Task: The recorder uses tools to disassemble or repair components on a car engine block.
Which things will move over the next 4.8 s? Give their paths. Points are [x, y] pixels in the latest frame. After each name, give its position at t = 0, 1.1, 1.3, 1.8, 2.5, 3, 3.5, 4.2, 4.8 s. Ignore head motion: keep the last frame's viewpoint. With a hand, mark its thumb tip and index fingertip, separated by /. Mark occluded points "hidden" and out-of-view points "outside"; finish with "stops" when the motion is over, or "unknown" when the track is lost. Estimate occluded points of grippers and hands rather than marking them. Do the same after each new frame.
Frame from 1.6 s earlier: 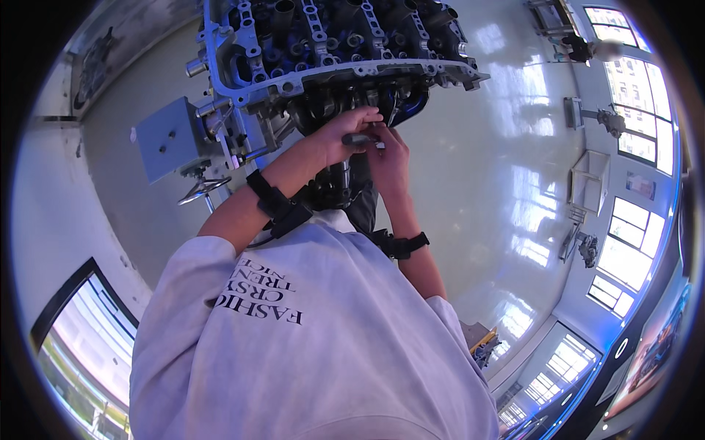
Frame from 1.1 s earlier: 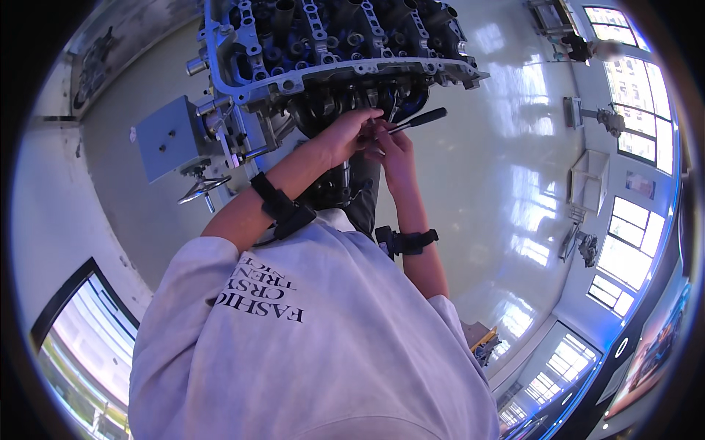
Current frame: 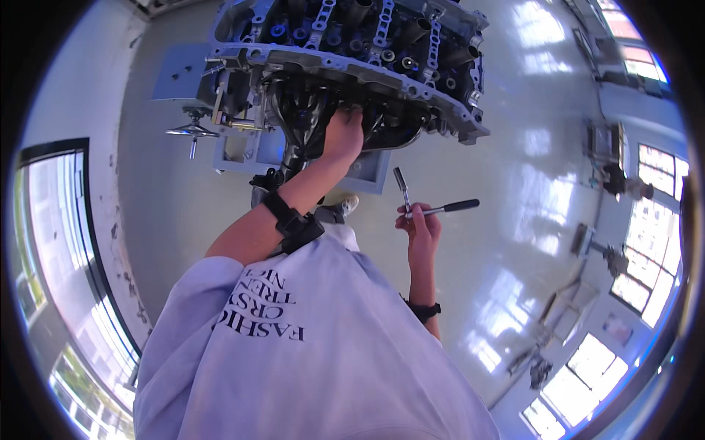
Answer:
ratchet wrench with black handle and socket: [433, 210] [449, 218] [446, 217] [442, 215] [441, 215] [436, 216] [432, 218] [438, 220] [441, 223]
left hand: [359, 111]/[352, 106] [343, 125]/[331, 97] [345, 128]/[333, 98] [340, 117]/[320, 94] [339, 115]/[325, 95] [335, 100]/[329, 98] [341, 88]/[332, 95] [334, 99]/[329, 96] [334, 99]/[324, 97]
right hand: [419, 208]/[410, 207] [440, 220]/[432, 220] [437, 219]/[430, 219] [433, 218]/[426, 218] [430, 219]/[424, 219] [426, 221]/[419, 220] [421, 224]/[416, 223] [427, 223]/[423, 221] [432, 225]/[427, 224]

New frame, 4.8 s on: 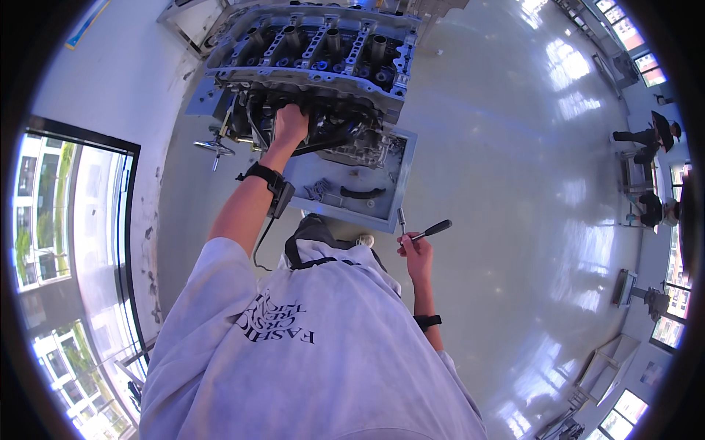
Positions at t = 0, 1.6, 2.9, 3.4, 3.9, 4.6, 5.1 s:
ratchet wrench with black handle and socket: [419, 236] [421, 242] [413, 244] [415, 248] [405, 239] [335, 212] [272, 154]
small metal bolt: hidden hidden hidden hidden [264, 133] [213, 105] [211, 103]
left hand: [307, 115]/[301, 116] [305, 114]/[301, 116] [304, 115]/[300, 117] [306, 113]/[301, 113] [268, 137]/[260, 133] [216, 109]/[217, 104] [230, 132]/[234, 130]
right hand: [407, 238]/[404, 238] [410, 244]/[406, 246] [405, 246]/[402, 249] [407, 250]/[403, 252] [397, 241]/[394, 243] [324, 212]/[323, 206] [257, 150]/[255, 147]

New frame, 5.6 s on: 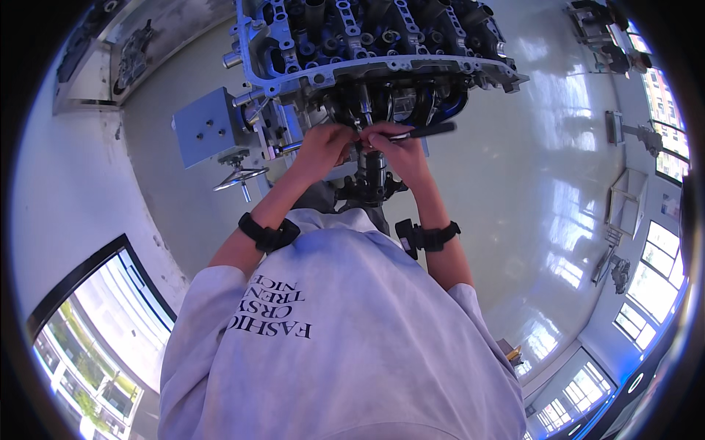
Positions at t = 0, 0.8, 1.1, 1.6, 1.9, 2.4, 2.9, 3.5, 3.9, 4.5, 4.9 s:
ratchet wrench with black handle and socket: [399, 136] [389, 133] [406, 137] [403, 135] [390, 130] [409, 132] [406, 133] [402, 138] [383, 143] [390, 138] [389, 134]
left hand: [351, 139]/[356, 144] [350, 135]/[356, 136] [337, 131]/[343, 129] [277, 152]/[279, 145] [381, 163]/[380, 144] [388, 141]/[386, 136] [381, 138]/[380, 132] [380, 117]/[373, 128] stops
right hand: [376, 138]/[366, 135] [373, 130]/[366, 128] [374, 129]/[371, 126] [373, 123]/[364, 123] [373, 122]/[366, 121] [369, 127]/[364, 125] [375, 121]/[371, 117] [377, 134]/[378, 139] [372, 145]/[381, 136] [378, 142]/[376, 135] [377, 139]/[379, 143]

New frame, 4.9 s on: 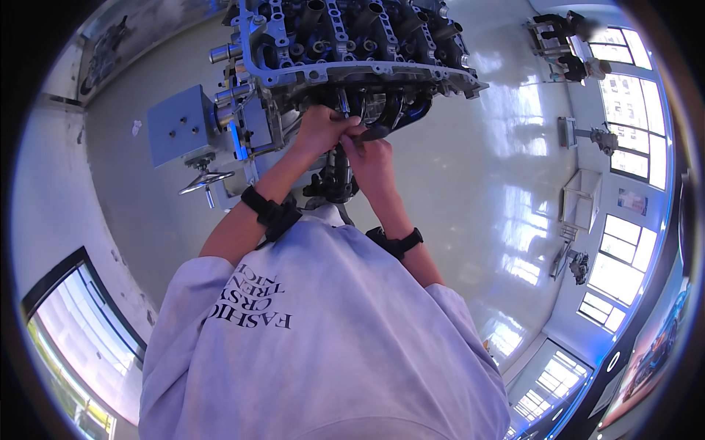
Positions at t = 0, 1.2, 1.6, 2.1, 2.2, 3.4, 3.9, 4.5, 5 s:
ratchet wrench with black handle and socket: [361, 134] [358, 136] [360, 129] [373, 138] [364, 140] [367, 141] [369, 142] [365, 142] [361, 152]
right hand: [351, 138]/[351, 142] [346, 137]/[347, 141] [352, 133]/[355, 137] [351, 134]/[361, 123] [346, 135]/[360, 121] [363, 135]/[346, 140] [351, 142]/[357, 127] [352, 140]/[354, 131] [341, 143]/[341, 145]

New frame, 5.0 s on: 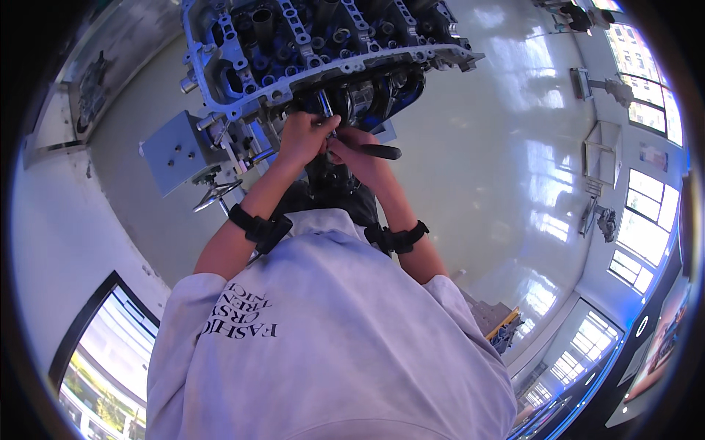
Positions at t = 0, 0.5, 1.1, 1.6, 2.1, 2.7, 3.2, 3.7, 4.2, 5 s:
ratchet wrench with black handle and socket: [356, 147] [347, 138] [369, 136] [371, 136] [338, 158] [321, 192] [323, 196] [316, 194] [314, 196] [309, 196]
left hand: [341, 121]/[330, 139] [347, 119]/[343, 132] [344, 118]/[344, 132] [344, 119]/[345, 132] [348, 125]/[347, 137] [323, 202]/[321, 205] [324, 207]/[323, 208] [317, 206]/[316, 207] [317, 204]/[317, 207] [313, 202]/[317, 203]
right hand: [333, 143]/[335, 143] [343, 144]/[349, 139] [345, 134]/[341, 141] [347, 139]/[340, 141] [347, 159]/[352, 147] [336, 113]/[329, 98] [335, 118]/[331, 101] [328, 119]/[328, 102] [325, 102]/[320, 104] [332, 116]/[332, 99]

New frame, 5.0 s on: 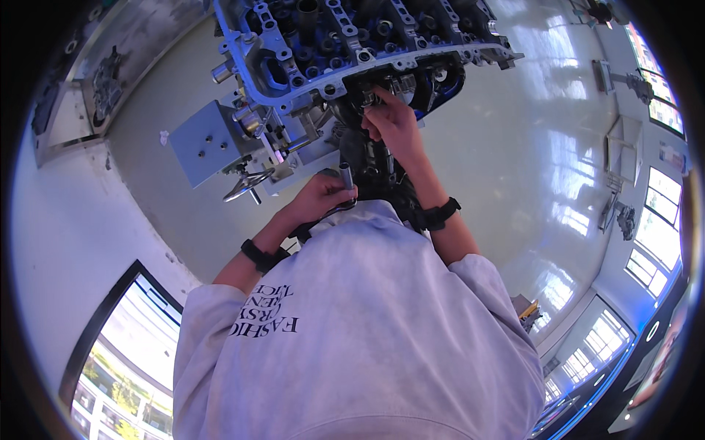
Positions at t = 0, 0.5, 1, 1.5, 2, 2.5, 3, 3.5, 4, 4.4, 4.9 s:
ratchet wrench with black handle and socket: [349, 187] [346, 184] [324, 208] [309, 202] [302, 167] [333, 178] [349, 171] [350, 151] [335, 145] [334, 137] [312, 162]
small metal bolt: [369, 98] [368, 96] [369, 140] [309, 175] [272, 167] [241, 160] [216, 155] [213, 162] stops
left hand: [354, 194]/[357, 194] [349, 192]/[352, 194] [329, 174]/[341, 181] [318, 179]/[319, 179] [291, 164]/[295, 155] [229, 150]/[236, 140] [220, 155]/[215, 148] [233, 161]/[232, 156] [326, 127]/[331, 135] [337, 125]/[338, 132] [325, 166]/[314, 161]
right hand: [375, 109]/[373, 91] [374, 100]/[371, 89] [369, 141]/[371, 132] [320, 183]/[315, 172] [313, 177]/[307, 160] [336, 191]/[330, 180] [356, 171]/[359, 183] [349, 142]/[344, 153] [333, 134]/[328, 143] [320, 144]/[324, 141] [325, 134]/[319, 136]

